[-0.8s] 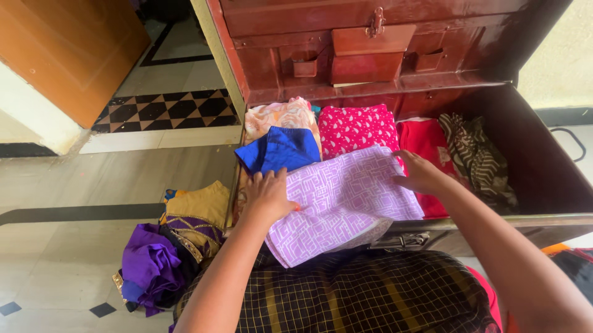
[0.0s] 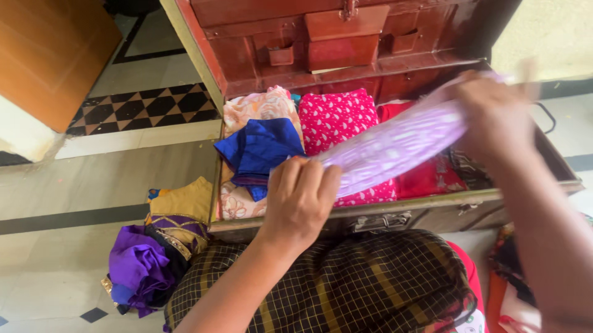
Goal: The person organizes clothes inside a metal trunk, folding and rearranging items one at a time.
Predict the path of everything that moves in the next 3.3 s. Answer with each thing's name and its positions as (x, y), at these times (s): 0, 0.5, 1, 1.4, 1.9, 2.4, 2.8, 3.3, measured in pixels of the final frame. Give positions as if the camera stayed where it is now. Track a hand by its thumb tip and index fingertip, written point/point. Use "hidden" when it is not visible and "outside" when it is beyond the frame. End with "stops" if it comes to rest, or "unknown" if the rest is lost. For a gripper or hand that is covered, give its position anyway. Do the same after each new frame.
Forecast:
lilac and white patterned cloth: (394, 146) (430, 218) (431, 219) (447, 222) (386, 241) stops
purple garment bundle with blue piece: (139, 264) (139, 264) (139, 264) (139, 264) (139, 264) (133, 254) (130, 256) (122, 121)
left hand: (325, 177)/(330, 172) (387, 256)/(383, 258) (383, 262)/(380, 260) (378, 264)/(364, 257) (259, 187)/(256, 202) (169, 255)/(111, 257) (141, 275)/(129, 272) (89, 138)/(70, 119)
right hand: (442, 118)/(450, 98) (508, 231)/(494, 206) (381, 189)/(374, 174) (284, 150)/(282, 146) (267, 150)/(266, 146) (270, 148)/(270, 146) (269, 146)/(267, 143) (274, 144)/(272, 137)

